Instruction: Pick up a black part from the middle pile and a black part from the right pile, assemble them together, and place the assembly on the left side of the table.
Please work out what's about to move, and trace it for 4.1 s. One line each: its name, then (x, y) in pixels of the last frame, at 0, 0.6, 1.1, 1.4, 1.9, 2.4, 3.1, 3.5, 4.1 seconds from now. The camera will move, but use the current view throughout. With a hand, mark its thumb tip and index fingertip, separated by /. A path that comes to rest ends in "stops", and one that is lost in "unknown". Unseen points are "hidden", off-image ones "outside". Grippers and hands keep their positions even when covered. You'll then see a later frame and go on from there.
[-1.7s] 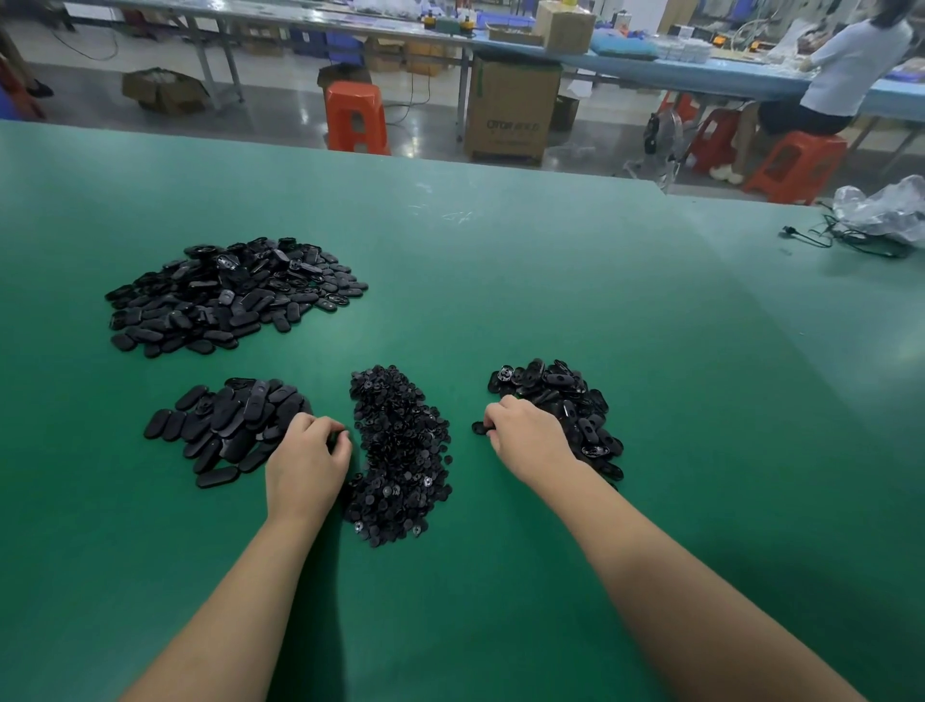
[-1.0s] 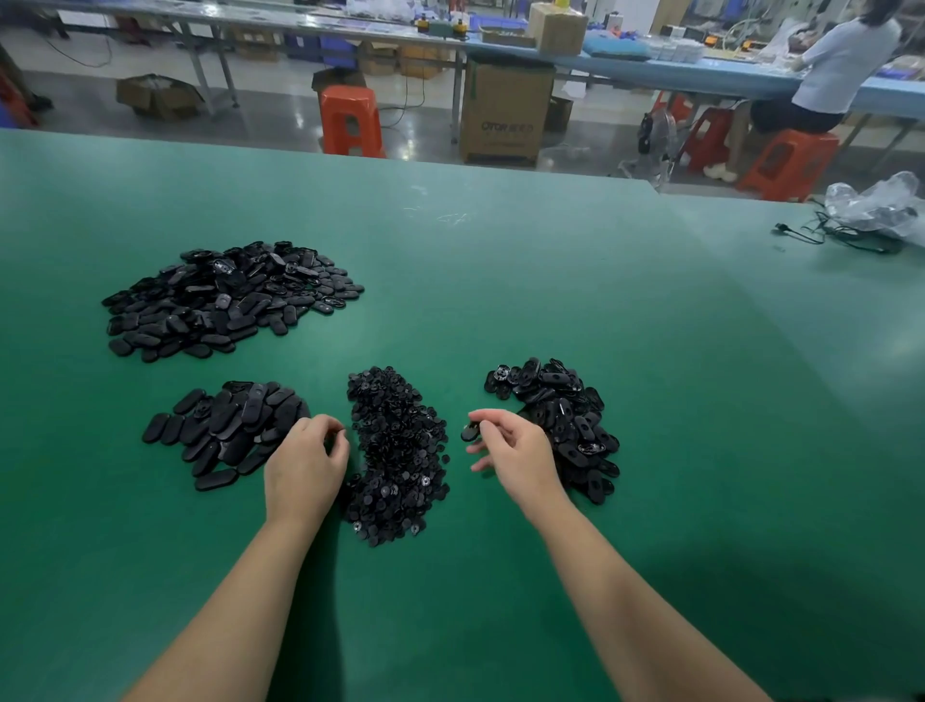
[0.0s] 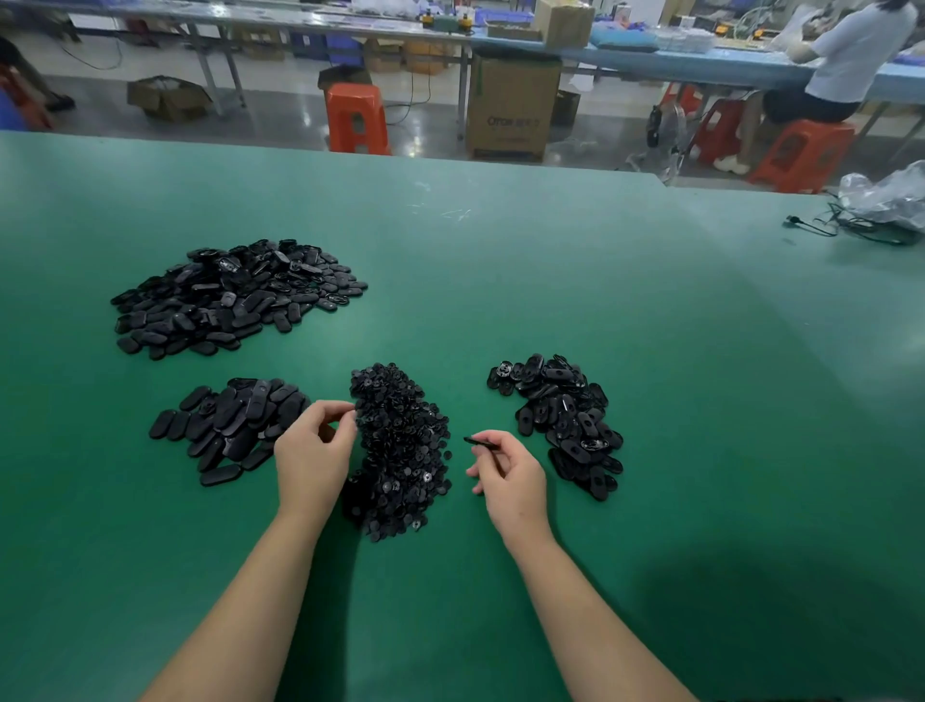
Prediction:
small round black button: (356, 410) (420, 399) (439, 410) (465, 440) (472, 438) hidden hidden hidden hidden
left hand: (349, 415)/(356, 415) (419, 409)/(422, 395) (436, 418)/(439, 410) (460, 445)/(460, 443) (465, 444)/(469, 443) (474, 439)/(461, 427) (471, 443)/(478, 443) (480, 441)/(478, 442) (472, 441)/(477, 424)
right hand: (481, 450)/(471, 443) (477, 444)/(481, 428) (474, 447)/(472, 442) (481, 444)/(487, 423) (483, 449)/(477, 438) (488, 449)/(479, 442) (485, 445)/(474, 434) (491, 446)/(478, 439) (487, 441)/(480, 441)

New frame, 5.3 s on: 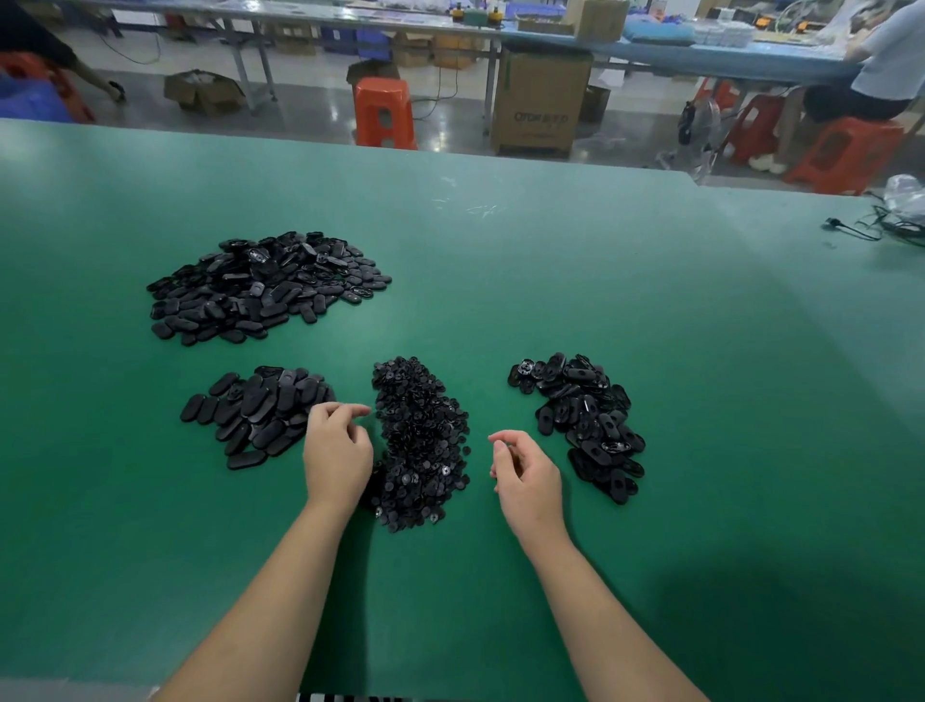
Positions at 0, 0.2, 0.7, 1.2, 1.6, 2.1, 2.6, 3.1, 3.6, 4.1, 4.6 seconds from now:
black oval plastic shell: hidden hidden hidden (519, 437) (523, 435) (519, 440) (486, 444) (498, 439) (506, 448) (499, 441) (497, 441)
small round black button: hidden hidden hidden hidden hidden hidden hidden (374, 411) (375, 412) (375, 413) (480, 433)
left hand: (353, 427)/(368, 412) (355, 430)/(373, 414) (367, 422)/(371, 426) (369, 420)/(366, 420) (361, 419)/(364, 424) (368, 421)/(367, 422) (366, 419)/(370, 420) (362, 414)/(369, 409) (366, 419)/(371, 407) (367, 418)/(374, 412) (473, 437)/(482, 428)
right hand: (500, 446)/(487, 447) (496, 453)/(484, 450) (523, 452)/(534, 422) (515, 439)/(533, 417) (526, 439)/(534, 419) (526, 434)/(525, 430) (499, 438)/(495, 433) (494, 445)/(503, 450) (499, 450)/(492, 452) (494, 448)/(491, 433) (505, 447)/(497, 436)

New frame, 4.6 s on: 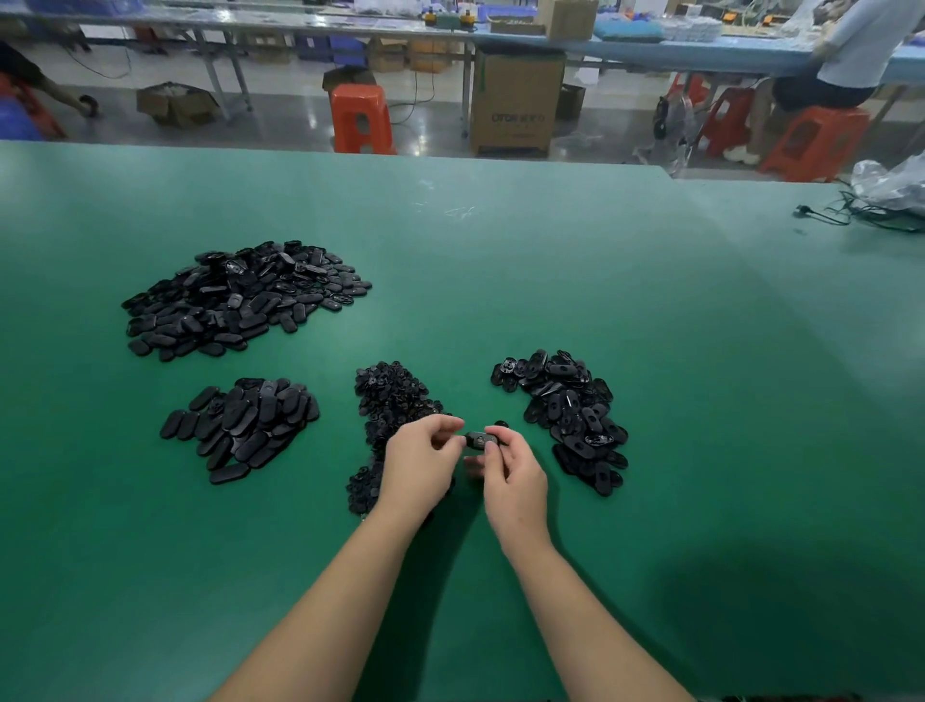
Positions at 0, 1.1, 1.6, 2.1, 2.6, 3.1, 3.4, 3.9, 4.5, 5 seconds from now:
black oval plastic shell: (481, 440) (492, 441) (495, 441) (493, 440) (493, 443) (421, 417) (286, 410) hidden hidden hidden
left hand: (457, 437)/(466, 428) (483, 445)/(477, 448) (480, 443)/(482, 443) (486, 441)/(481, 444) (481, 444)/(483, 445) (416, 428)/(410, 409) (290, 421)/(269, 418) (319, 417)/(319, 397) (342, 438)/(357, 424) (353, 434)/(357, 426)
right hand: (490, 446)/(481, 435) (493, 447)/(482, 440) (495, 444)/(488, 441) (494, 443)/(485, 439) (493, 442)/(487, 441) (487, 442)/(478, 435) (479, 450)/(467, 456) (476, 449)/(465, 460) (478, 454)/(465, 461) (486, 451)/(476, 437)

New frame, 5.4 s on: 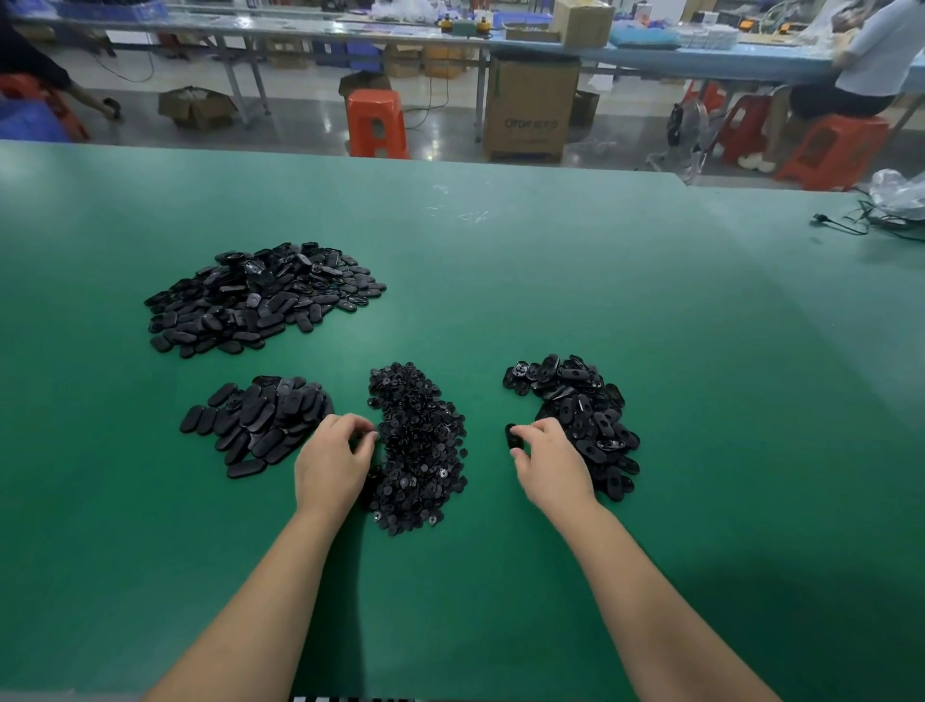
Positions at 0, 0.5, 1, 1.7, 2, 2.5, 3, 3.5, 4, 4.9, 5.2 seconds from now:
small round black button: hidden hidden hidden (370, 426) (363, 420) (443, 410) (465, 423) (488, 433) hidden hidden hidden
left hand: (370, 433)/(370, 436) (373, 433)/(373, 433) (370, 428)/(369, 434) (355, 425)/(362, 419) (354, 422)/(361, 420) (440, 416)/(441, 412) (459, 427)/(471, 417) (478, 435)/(484, 434) (483, 437)/(493, 437) stops
right hand: (516, 442)/(517, 427) (512, 443)/(512, 427) (508, 423)/(507, 425) (499, 448)/(492, 441) (498, 446)/(493, 446) (501, 445)/(497, 423) (498, 448)/(495, 441) (500, 450)/(492, 434) (499, 451)/(490, 439) (504, 446)/(495, 436) (503, 444)/(496, 434)

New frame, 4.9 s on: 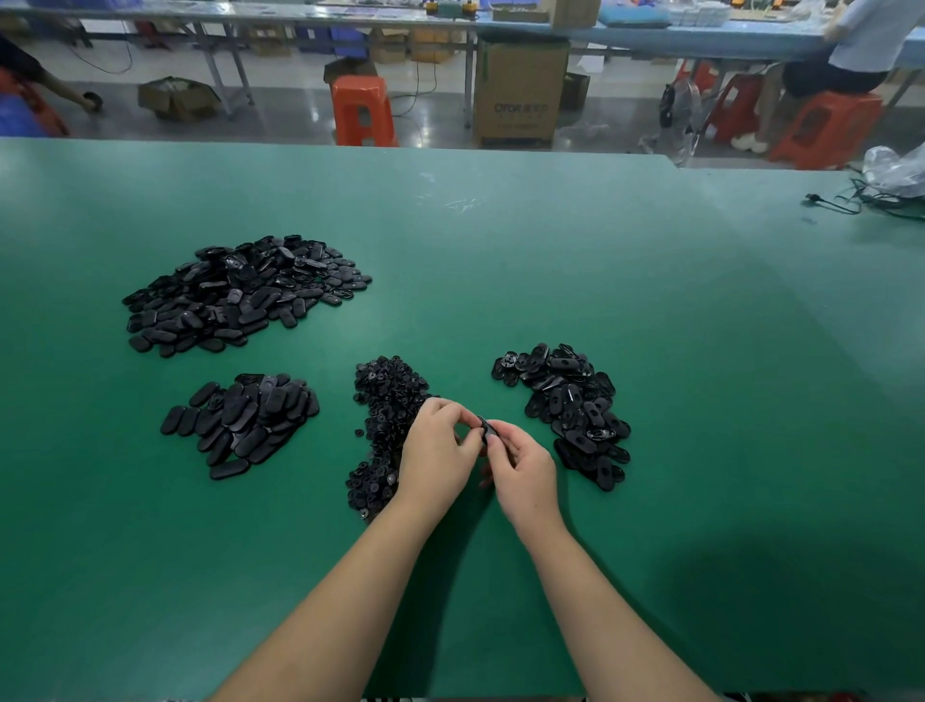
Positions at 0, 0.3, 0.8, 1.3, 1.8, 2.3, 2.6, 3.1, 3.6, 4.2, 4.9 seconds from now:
black oval plastic shell: (490, 431) (491, 429) (486, 432) (485, 435) (488, 435) (494, 435) (483, 433) (292, 383) (223, 389) hidden hidden
left hand: (476, 429)/(478, 429) (475, 427)/(479, 428) (476, 437)/(479, 421) (473, 440)/(474, 438) (475, 442)/(473, 441) (478, 438)/(484, 439) (478, 437)/(483, 418) (293, 388)/(285, 381) (228, 384)/(225, 382) (358, 426)/(361, 428) (358, 431)/(354, 433)
right hand: (492, 439)/(483, 429) (491, 437)/(483, 427) (489, 440)/(483, 437) (489, 440)/(480, 437) (492, 441)/(480, 434) (493, 435)/(488, 434) (494, 434)/(485, 433) (500, 429)/(484, 430) (495, 432)/(481, 437) (492, 437)/(479, 440) (580, 431)/(590, 419)

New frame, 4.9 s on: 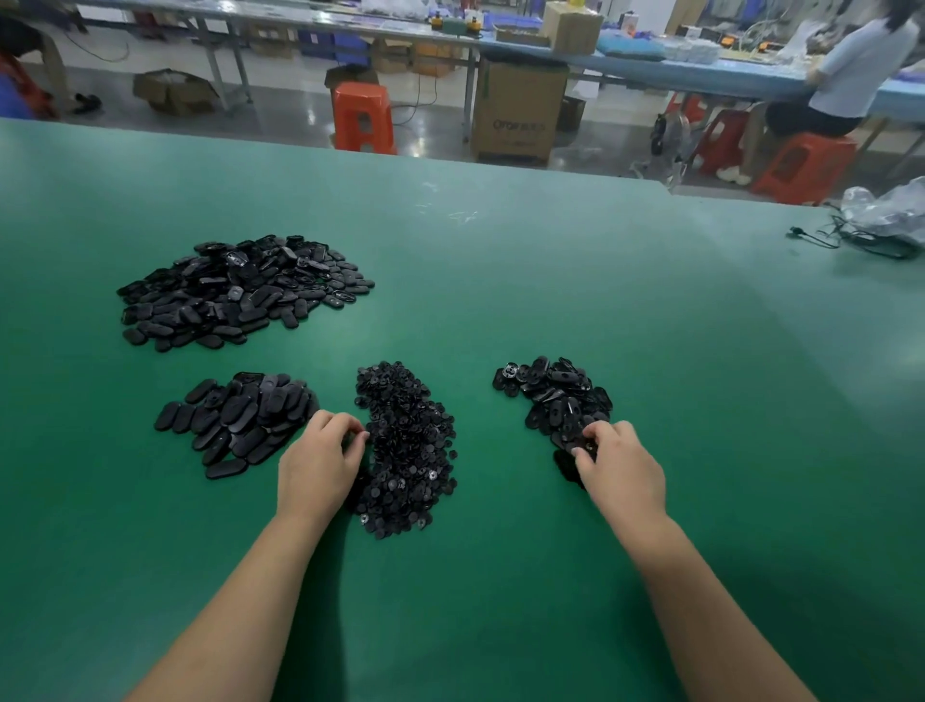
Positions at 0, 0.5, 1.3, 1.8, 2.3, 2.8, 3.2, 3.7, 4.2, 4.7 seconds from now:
black oval plastic shell: (584, 446) (578, 441) (497, 444) (495, 448) (508, 439) (513, 445) (505, 446) (504, 446) (498, 444) (497, 448)
small round black button: hidden hidden hidden (384, 411) (488, 433) (496, 438) hidden hidden hidden hidden
left hand: (360, 434)/(356, 437) (358, 433)/(354, 437) (346, 434)/(353, 425) (379, 425)/(386, 398) (483, 435)/(488, 437) (489, 438)/(498, 440) (489, 445)/(492, 440) (498, 449)/(491, 444) (500, 446)/(487, 446) (489, 450)/(494, 444)
right hand: (580, 444)/(589, 432) (575, 441)/(578, 441) (513, 448)/(504, 448) (499, 450)/(511, 433) (503, 449)/(508, 455) (510, 450)/(498, 443) (517, 448)/(492, 448) (512, 448)/(488, 444) (513, 449)/(492, 436) (501, 453)/(495, 456)

